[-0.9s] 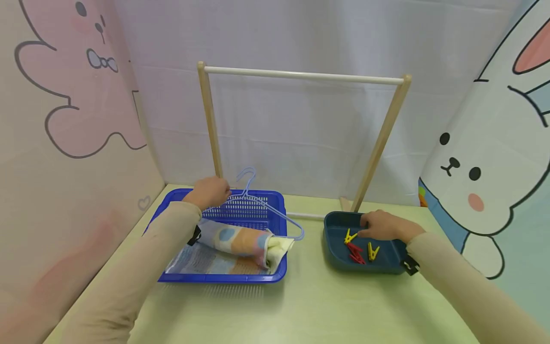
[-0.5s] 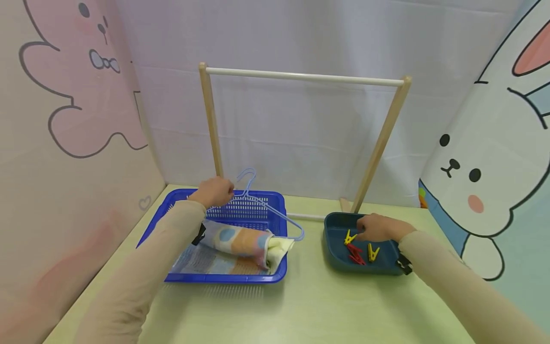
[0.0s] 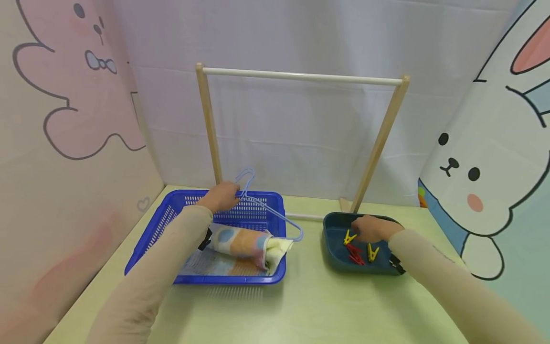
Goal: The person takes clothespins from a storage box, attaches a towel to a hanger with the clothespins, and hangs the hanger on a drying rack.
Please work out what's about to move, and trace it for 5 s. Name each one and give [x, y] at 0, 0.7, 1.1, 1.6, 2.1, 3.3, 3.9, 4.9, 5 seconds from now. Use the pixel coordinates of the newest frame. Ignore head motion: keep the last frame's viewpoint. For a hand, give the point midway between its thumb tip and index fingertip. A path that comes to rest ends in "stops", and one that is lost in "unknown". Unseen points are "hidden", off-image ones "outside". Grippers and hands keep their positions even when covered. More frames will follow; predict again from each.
light blue wire hanger: [244, 198] [244, 198] [245, 198] [245, 198] [245, 198] [241, 194] [239, 191] [234, 183] [234, 182]
left hand: [239, 197] [240, 199] [241, 198] [241, 199] [241, 197] [238, 190] [236, 187] [231, 179] [231, 178]

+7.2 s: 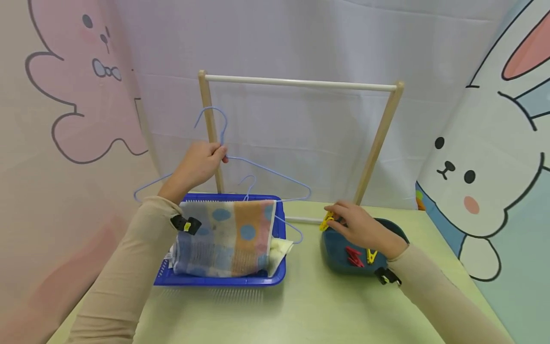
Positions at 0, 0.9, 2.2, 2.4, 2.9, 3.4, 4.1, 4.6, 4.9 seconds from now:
light blue wire hanger: [227, 159] [231, 166] [237, 178] [237, 178] [237, 179] [235, 179] [235, 178] [233, 174] [232, 173]
yellow clothespin: [327, 223] [307, 218] [289, 216] [287, 215] [283, 216] [281, 214] [278, 214] [276, 212] [276, 210]
left hand: [225, 155] [227, 165] [231, 178] [230, 179] [230, 180] [229, 180] [229, 179] [225, 174] [224, 172]
right hand: [324, 218] [305, 220] [289, 218] [287, 217] [283, 216] [280, 216] [277, 216] [274, 214] [273, 214]

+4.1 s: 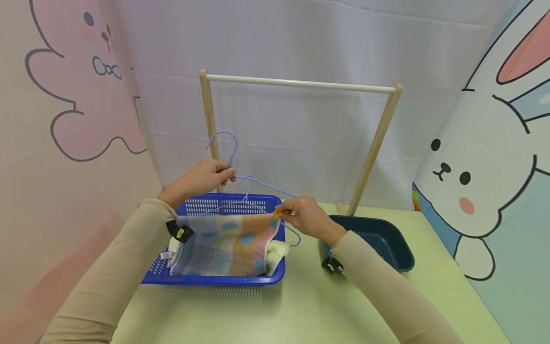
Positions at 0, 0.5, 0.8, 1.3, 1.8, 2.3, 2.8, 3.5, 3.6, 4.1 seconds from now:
light blue wire hanger: [235, 177] [233, 173] [233, 172] [232, 170] [228, 164] [221, 159] [214, 148] [208, 135] [208, 133] [204, 122]
pastel patterned towel: [224, 245] [223, 244] [223, 243] [222, 243] [220, 241] [217, 239] [215, 233] [213, 225] [212, 224] [210, 217]
yellow clothespin: [278, 213] [276, 211] [275, 209] [274, 206] [273, 204] [269, 200] [267, 192] [263, 177] [263, 175] [262, 164]
left hand: [230, 178] [226, 173] [225, 171] [224, 168] [220, 163] [214, 157] [210, 145] [203, 133] [203, 131] [202, 120]
right hand: [276, 215] [274, 214] [273, 213] [272, 207] [291, 209] [321, 218] [345, 237] [353, 254] stops

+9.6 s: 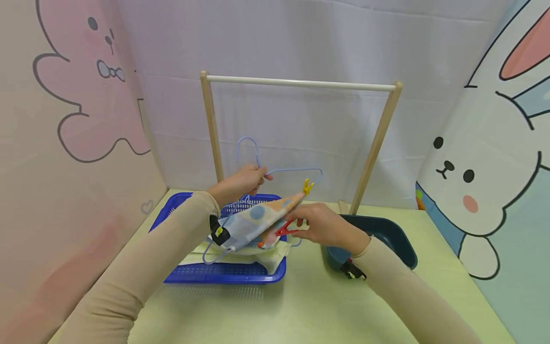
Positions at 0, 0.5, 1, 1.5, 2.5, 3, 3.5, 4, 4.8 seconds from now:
red clothespin: [284, 230] [273, 234] [268, 235] [261, 235] [249, 238] [245, 241] stops
right hand: [286, 232] [277, 237] [273, 239] [266, 239] [256, 238] [251, 241] [250, 243] [249, 243] [245, 239]

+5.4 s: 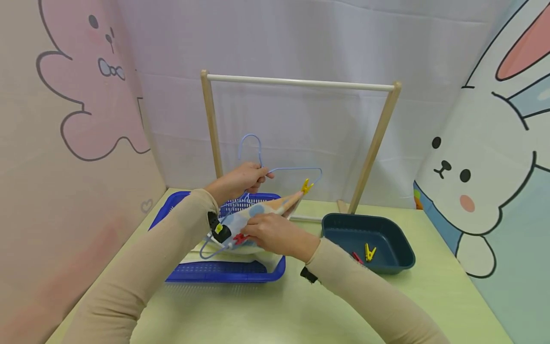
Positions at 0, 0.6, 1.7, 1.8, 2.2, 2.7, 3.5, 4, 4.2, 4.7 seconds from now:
light blue wire hanger: [267, 172] [268, 172] [261, 166] [260, 165] [254, 164] [251, 165] [257, 169] [256, 168] [256, 165] [255, 150]
yellow clothespin: [307, 186] [307, 186] [302, 184] [302, 184] [299, 184] [299, 189] [302, 196] [302, 199] [301, 200] [300, 191]
red clothespin: [241, 238] [239, 235] [226, 223] [224, 221] [218, 216] [215, 209] [217, 203] [215, 204] [214, 204] hidden
left hand: [269, 174] [269, 174] [262, 169] [260, 169] [255, 166] [251, 168] [256, 174] [255, 171] [252, 170] [251, 153]
right hand: [244, 238] [241, 234] [264, 227] [269, 225] [289, 215] [314, 201] [311, 183] [304, 184] [304, 184] [307, 176]

